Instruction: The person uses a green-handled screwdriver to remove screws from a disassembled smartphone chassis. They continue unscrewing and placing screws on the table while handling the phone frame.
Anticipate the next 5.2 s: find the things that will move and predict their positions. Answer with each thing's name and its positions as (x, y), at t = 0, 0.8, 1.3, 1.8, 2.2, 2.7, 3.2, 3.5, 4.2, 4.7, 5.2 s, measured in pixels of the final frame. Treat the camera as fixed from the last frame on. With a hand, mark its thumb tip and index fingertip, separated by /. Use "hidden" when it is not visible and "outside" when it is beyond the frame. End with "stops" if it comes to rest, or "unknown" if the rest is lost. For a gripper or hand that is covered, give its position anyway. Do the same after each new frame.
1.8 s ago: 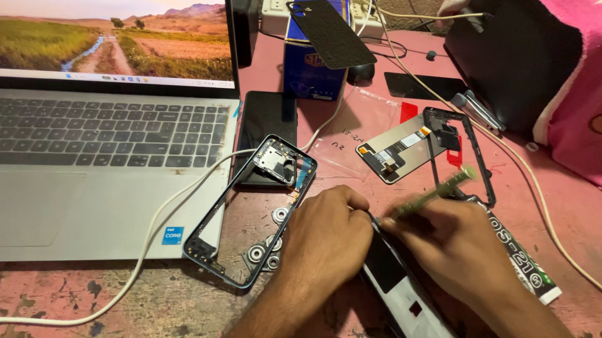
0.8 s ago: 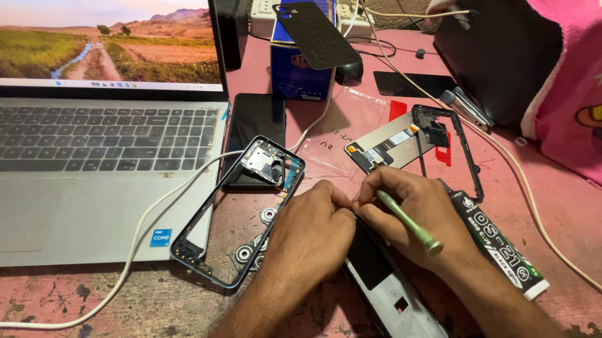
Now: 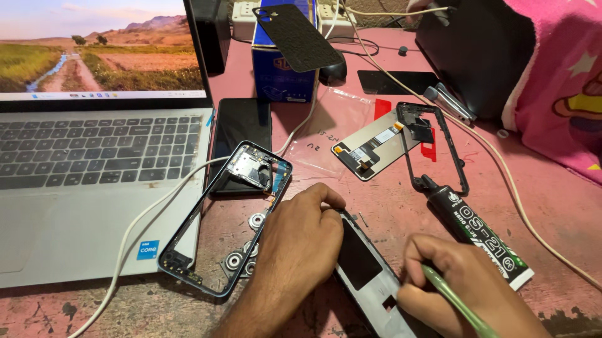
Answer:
green-handled screwdriver: (453, 299) (463, 310) (484, 271) (417, 224) (468, 288) (500, 313) (487, 309) (445, 312) (446, 271) (461, 263) (450, 241)
left hand: (325, 215)/(333, 209) (324, 213)/(333, 208) (321, 206)/(327, 194) (320, 209)/(323, 202) (320, 206)/(324, 202) (321, 207)/(323, 201) (319, 206)/(323, 203) (319, 207)/(325, 202) (318, 209)/(323, 205) (318, 208)/(322, 203) (322, 201)/(319, 188)
right hand: (400, 289)/(427, 277) (418, 308)/(441, 293) (409, 251)/(430, 251) (373, 228)/(398, 224) (424, 296)/(440, 269) (437, 298)/(469, 297) (429, 287)/(455, 284) (430, 290)/(428, 278) (396, 241)/(415, 237) (396, 236)/(426, 232) (406, 209)/(437, 217)

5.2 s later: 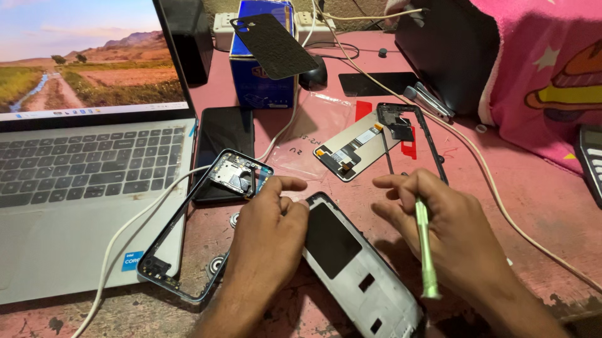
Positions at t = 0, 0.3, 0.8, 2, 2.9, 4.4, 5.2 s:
green-handled screwdriver: (423, 234) (449, 257) (434, 249) (415, 225) (409, 228) (428, 242) (414, 251)
silver and black phone chassis: (357, 267) (334, 226) (324, 211) (296, 285) (295, 286) (302, 289) (294, 284)
left hand: (299, 202)/(297, 189) (277, 165)/(276, 153) (340, 236)/(354, 218) (268, 247)/(263, 248) (275, 250)/(266, 255) (296, 270)/(278, 259) (340, 300)/(272, 251)
right hand: (381, 205)/(410, 211) (388, 230)/(416, 230) (382, 228)/(412, 227) (369, 244)/(374, 232) (362, 244)/(367, 238) (378, 260)/(378, 246) (370, 253)/(379, 243)

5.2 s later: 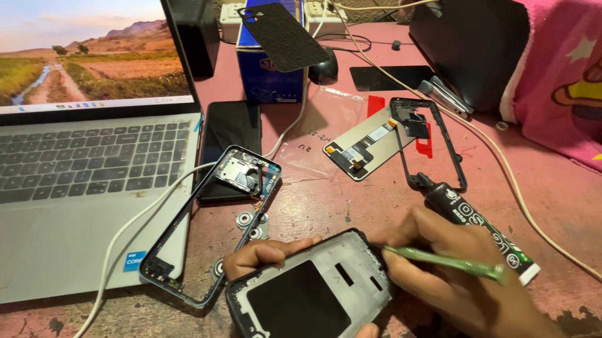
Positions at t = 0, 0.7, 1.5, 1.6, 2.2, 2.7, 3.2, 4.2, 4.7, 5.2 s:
green-handled screwdriver: (438, 260) (421, 221) (442, 228) (421, 205) (455, 244) (461, 247) (446, 229) (458, 223) (455, 224) (461, 228)
silver and black phone chassis: (311, 292) (314, 292) (319, 294) (315, 293) (318, 288) (317, 287) (317, 288) (322, 288) (328, 290) (368, 294)
left hand: (362, 312)/(287, 256) (363, 313)/(290, 254) (372, 317)/(290, 259) (377, 315)/(291, 257) (371, 310)/(290, 256) (367, 308)/(294, 257) (369, 305)/(289, 257) (372, 303)/(292, 259) (383, 307)/(301, 263) (402, 327)/(339, 307)
right hand: (391, 260)/(400, 249) (377, 236)/(384, 232) (386, 248)/(401, 247) (386, 243)/(394, 249) (401, 271)/(409, 264) (403, 266)/(412, 260) (396, 261)/(411, 260) (414, 254)/(418, 250) (407, 252)/(415, 245) (412, 253)/(422, 247)

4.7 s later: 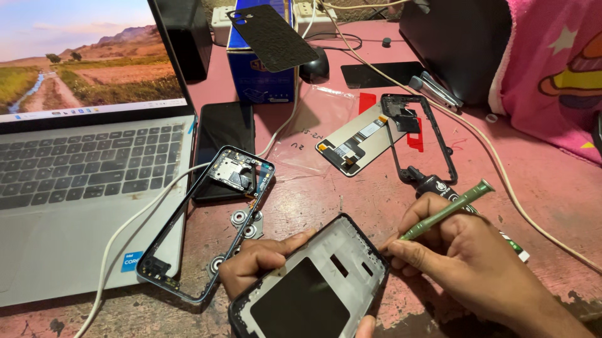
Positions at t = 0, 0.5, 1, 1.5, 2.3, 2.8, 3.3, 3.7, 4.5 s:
green-handled screwdriver: (438, 217) (443, 220) (437, 222) (441, 231) (453, 255) (385, 217) (370, 208) (373, 217) (379, 198)
silver and black phone chassis: (312, 286) (352, 288) (332, 286) (332, 284) (350, 288) (345, 280) (346, 279) (342, 279) (347, 278)
left hand: (366, 300)/(286, 260) (385, 319)/(324, 303) (377, 298)/(299, 272) (383, 301)/(307, 275) (375, 315)/(373, 315) (392, 333)/(383, 333) (391, 329)/(378, 337) (385, 327)/(383, 330) (393, 329)/(384, 332)
right hand: (393, 246)/(402, 239) (397, 247)/(407, 240) (390, 251)/(407, 247) (392, 258)/(410, 256) (392, 248)/(385, 239) (350, 223)/(344, 215) (332, 216)/(337, 219) (335, 222)/(342, 217) (345, 214)/(344, 214)

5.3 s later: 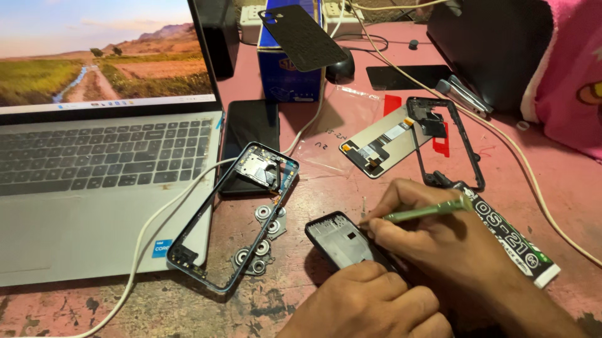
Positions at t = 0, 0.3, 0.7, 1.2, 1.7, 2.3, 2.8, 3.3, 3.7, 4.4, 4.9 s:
green-handled screwdriver: (414, 214) (403, 216) (400, 224) (401, 237) (418, 249) (436, 249) (416, 240) (389, 206) (405, 214) (484, 296) (473, 297)
silver and black phone chassis: (372, 275) (368, 277) (370, 273) (363, 279) (369, 279) (370, 275) (367, 274) (365, 276) (364, 272) (357, 271) (356, 275)
left hand: (422, 324)/(415, 326) (418, 325)/(411, 328) (420, 331)/(405, 333) (412, 334)/(399, 330) (412, 328)/(391, 327) (406, 322)/(391, 324) (410, 326)/(392, 325) (412, 332)/(403, 329) (414, 326)/(405, 328) (403, 329)/(395, 326) (399, 327)/(404, 317)
right hand: (363, 223)/(369, 219) (366, 224)/(373, 217) (368, 226)/(374, 218) (370, 235)/(380, 227) (385, 249)/(396, 239) (383, 245)/(397, 240) (377, 238)/(388, 233) (361, 216)/(359, 208) (358, 220)/(366, 213) (433, 277)/(431, 273) (417, 284)/(423, 279)

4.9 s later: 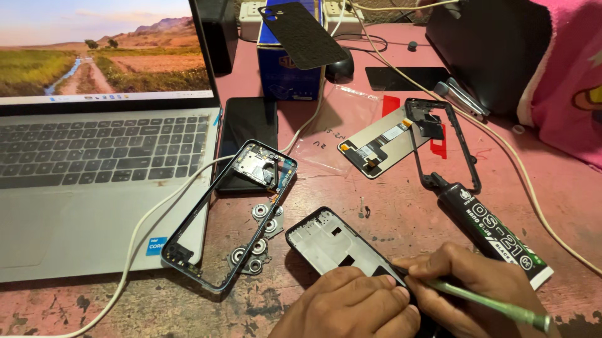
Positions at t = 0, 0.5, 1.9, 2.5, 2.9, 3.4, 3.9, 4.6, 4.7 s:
green-handled screwdriver: (471, 297) (462, 276) (446, 231) (431, 208) (407, 211) (447, 248) (498, 293) (506, 281) (503, 295)
silver and black phone chassis: (357, 274) (362, 271) (364, 268) (368, 282) (371, 280) (371, 280) (374, 284) (375, 278) (374, 275)
left hand: (399, 326)/(404, 316) (402, 332)/(398, 324) (403, 329)/(393, 323) (397, 332)/(404, 316) (403, 327)/(410, 314) (400, 326)/(410, 314) (406, 324)/(417, 314) (403, 326)/(411, 312) (405, 324)/(414, 309)
right hand: (416, 284)/(422, 279) (408, 269)/(412, 261) (390, 232)/(381, 220) (371, 218)/(392, 212) (368, 227)/(389, 216) (404, 259)/(428, 249) (436, 298)/(464, 287) (450, 288)/(463, 273) (444, 295)/(466, 284)

